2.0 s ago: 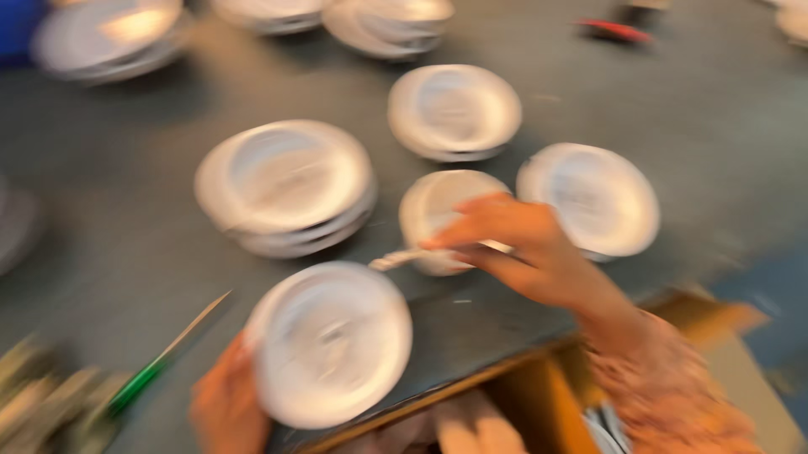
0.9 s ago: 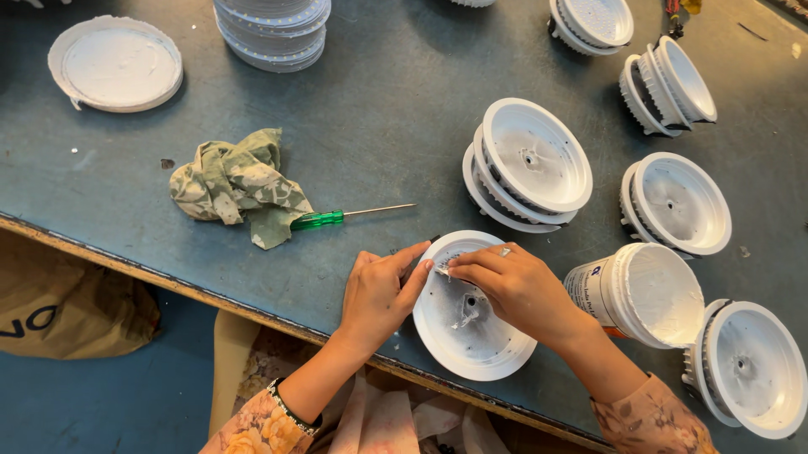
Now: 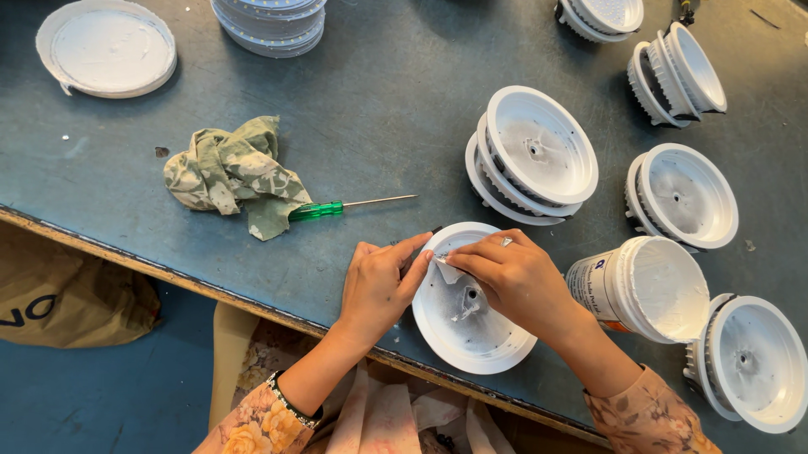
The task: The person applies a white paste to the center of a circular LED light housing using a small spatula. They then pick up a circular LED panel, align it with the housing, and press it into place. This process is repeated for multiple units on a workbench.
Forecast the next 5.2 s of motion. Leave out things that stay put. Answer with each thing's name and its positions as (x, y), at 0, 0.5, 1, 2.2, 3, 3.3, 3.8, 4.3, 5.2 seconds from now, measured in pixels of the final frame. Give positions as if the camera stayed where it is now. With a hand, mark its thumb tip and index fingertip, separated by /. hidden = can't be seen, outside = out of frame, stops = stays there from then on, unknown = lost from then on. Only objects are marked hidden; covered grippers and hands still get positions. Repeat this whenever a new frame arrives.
small metal spatula: (443, 260) (442, 300) (452, 334) (491, 314) (446, 273) (453, 329) (478, 269) (492, 353) (410, 307)
round white light housing: (473, 298) (472, 298) (473, 300) (468, 303) (467, 302) (470, 303) (473, 303) (473, 304) (338, 313)
left hand: (432, 257)/(430, 236) (429, 257)/(428, 238) (429, 258)/(427, 241) (425, 265)/(424, 243) (429, 264)/(427, 243) (428, 264)/(428, 244) (429, 267)/(427, 245) (428, 267)/(427, 245) (287, 277)/(276, 260)
right hand: (470, 277)/(449, 259) (476, 317)/(449, 301) (480, 360)/(455, 340) (518, 334)/(501, 311) (477, 294)/(460, 276) (480, 359)/(455, 336) (502, 283)/(490, 271) (522, 367)/(498, 350) (427, 316)/(422, 301)

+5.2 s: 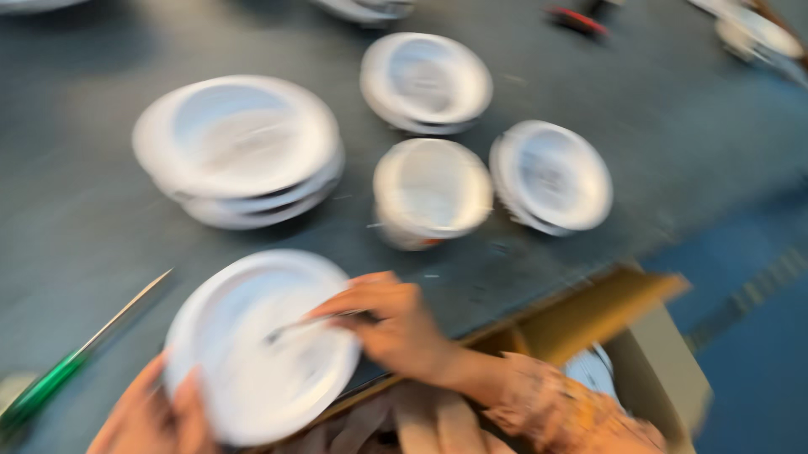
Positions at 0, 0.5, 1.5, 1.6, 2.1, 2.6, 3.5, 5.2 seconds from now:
small metal spatula: (309, 323) (255, 313) (374, 343) (371, 332) (360, 335) (339, 283) (422, 274) hidden
round white light housing: (263, 347) (244, 381) (342, 326) (340, 323) (330, 309) (322, 310) (322, 298) (323, 292)
stack of round LED panels: outside outside outside outside outside outside outside (25, 24)
left hand: (188, 333)/(171, 320) (185, 339)/(175, 326) (282, 294)/(293, 270) (278, 292)/(288, 269) (264, 285)/(273, 263) (258, 286)/(262, 262) (259, 260)/(238, 233) outside
right hand: (331, 325)/(320, 313) (261, 315)/(249, 311) (393, 362)/(366, 347) (402, 343)/(372, 328) (371, 352)/(358, 336) (367, 291)/(344, 282) (436, 276)/(434, 266) unknown

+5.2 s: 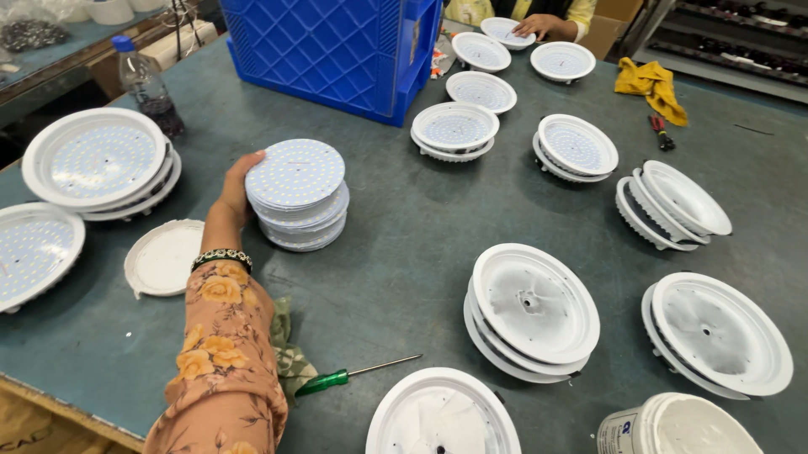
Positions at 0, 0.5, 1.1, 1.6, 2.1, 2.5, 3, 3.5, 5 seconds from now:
small metal spatula: hidden hidden (525, 441) (527, 428) (526, 419) (540, 442) outside outside outside
stack of round LED panels: (298, 193) (315, 219) (373, 282) (360, 305) stops
round LED panel with metal back: hidden hidden hidden hidden (386, 262) (351, 429) outside outside outside
left hand: (257, 151)/(278, 160) (281, 173)/(302, 185) (343, 234)/(363, 237) (331, 214)/(332, 164) (405, 323)/(424, 226) outside/(357, 313) outside/(378, 401) outside/(378, 415) outside/(429, 419)

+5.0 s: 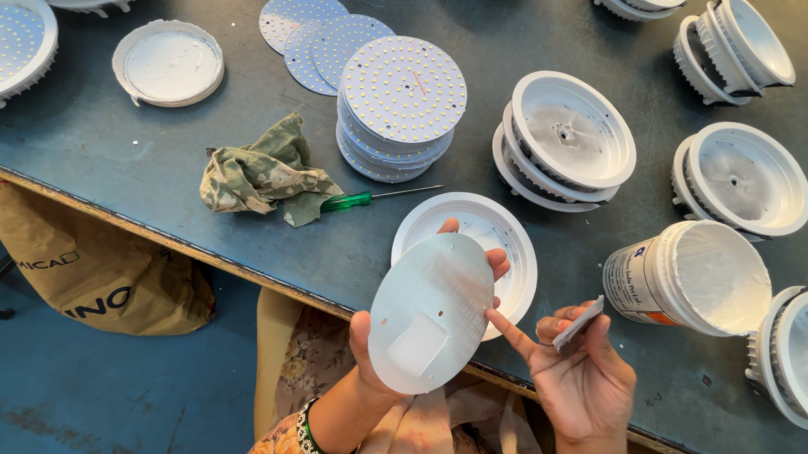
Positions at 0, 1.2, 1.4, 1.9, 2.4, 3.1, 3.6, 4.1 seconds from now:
small metal spatula: (578, 324) (469, 327) (466, 334) (464, 310) (448, 314) stops
round LED panel with metal back: (431, 313) (256, 285) (167, 290) (228, 286) (236, 274) (289, 219) (317, 229) (314, 251)
green-handled screwdriver: (376, 197) (376, 197) (376, 197) (376, 197) (376, 199) (533, 307) (476, 304) (424, 291)
left hand: (351, 312)/(455, 222) (121, 312)/(246, 194) (22, 343)/(148, 204) (113, 309)/(224, 204) (121, 303)/(211, 241) (191, 247)/(314, 194) (217, 248)/(343, 210) (216, 262)/(310, 227)
right hand: (606, 314)/(598, 310) (469, 357)/(467, 317) (463, 390)/(467, 324) (471, 379)/(481, 318) (380, 215)/(374, 190) (555, 319)/(529, 300) (515, 342)/(502, 313) (458, 350)/(449, 352)

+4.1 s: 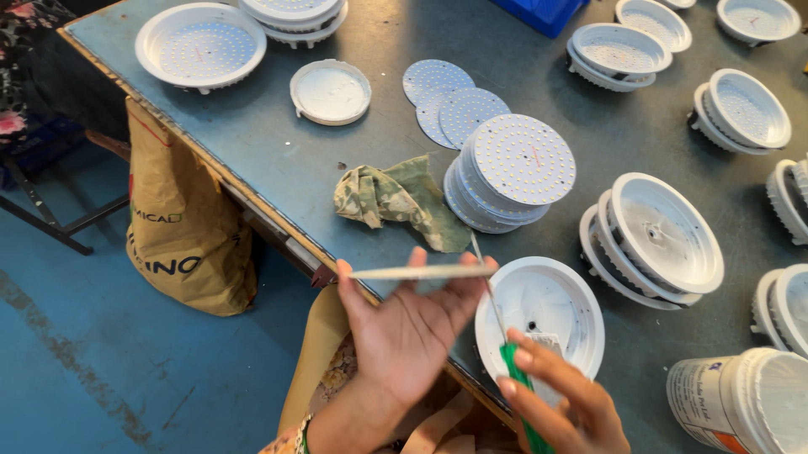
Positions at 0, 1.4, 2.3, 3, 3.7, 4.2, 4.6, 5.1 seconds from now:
round LED panel with metal back: (419, 272) (461, 288) (450, 267) (408, 248) (429, 259) (431, 265) (334, 258) (343, 302)
green-handled screwdriver: (504, 338) (492, 311) (430, 372) (473, 395) (472, 368) (463, 354) (518, 359) (435, 223)
left hand: (336, 257)/(423, 251) (380, 274)/(435, 275) (356, 267)/(432, 262) (320, 254)/(426, 245) (337, 259)/(447, 255) (341, 258)/(444, 260) (233, 263)/(345, 209) (249, 295)/(356, 225)
right hand: (515, 406)/(513, 403) (497, 351)/(499, 355) (437, 425)/(445, 389) (498, 416)/(488, 413) (488, 424)/(492, 418) (471, 417)/(469, 402) (520, 410)/(529, 401) (443, 256)/(422, 223)

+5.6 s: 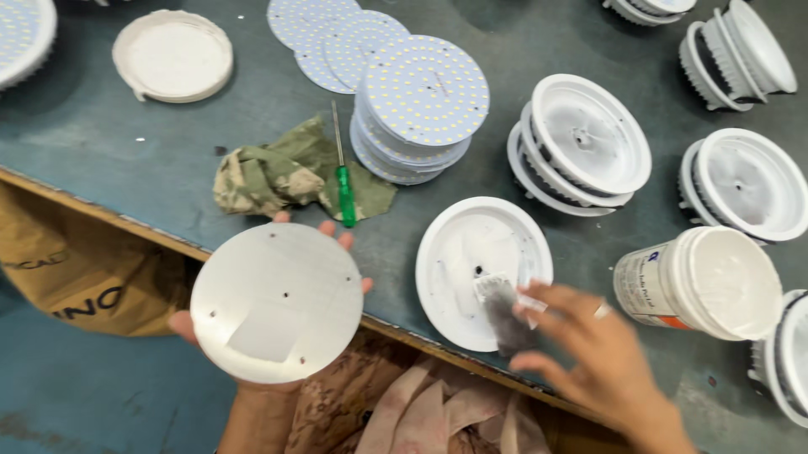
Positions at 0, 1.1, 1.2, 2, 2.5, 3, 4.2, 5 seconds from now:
small metal spatula: (508, 315) (579, 300) (570, 307) (484, 357) (595, 342) (748, 351) outside (684, 244)
round LED panel with metal back: (276, 301) (408, 317) (424, 326) (444, 313) (436, 306) (453, 311) (440, 310) (407, 316)
left hand: (167, 322)/(284, 214) (325, 313)/(416, 231) (344, 318)/(427, 230) (365, 282)/(461, 235) (371, 279)/(456, 228) (383, 277)/(477, 237) (366, 269)/(451, 220) (355, 258)/(425, 204)
right hand: (510, 361)/(516, 300) (608, 301)/(599, 294) (607, 314)/(596, 308) (495, 397)/(484, 365) (595, 352)/(602, 347) (775, 379)/(771, 359) outside (678, 263)/(664, 254)

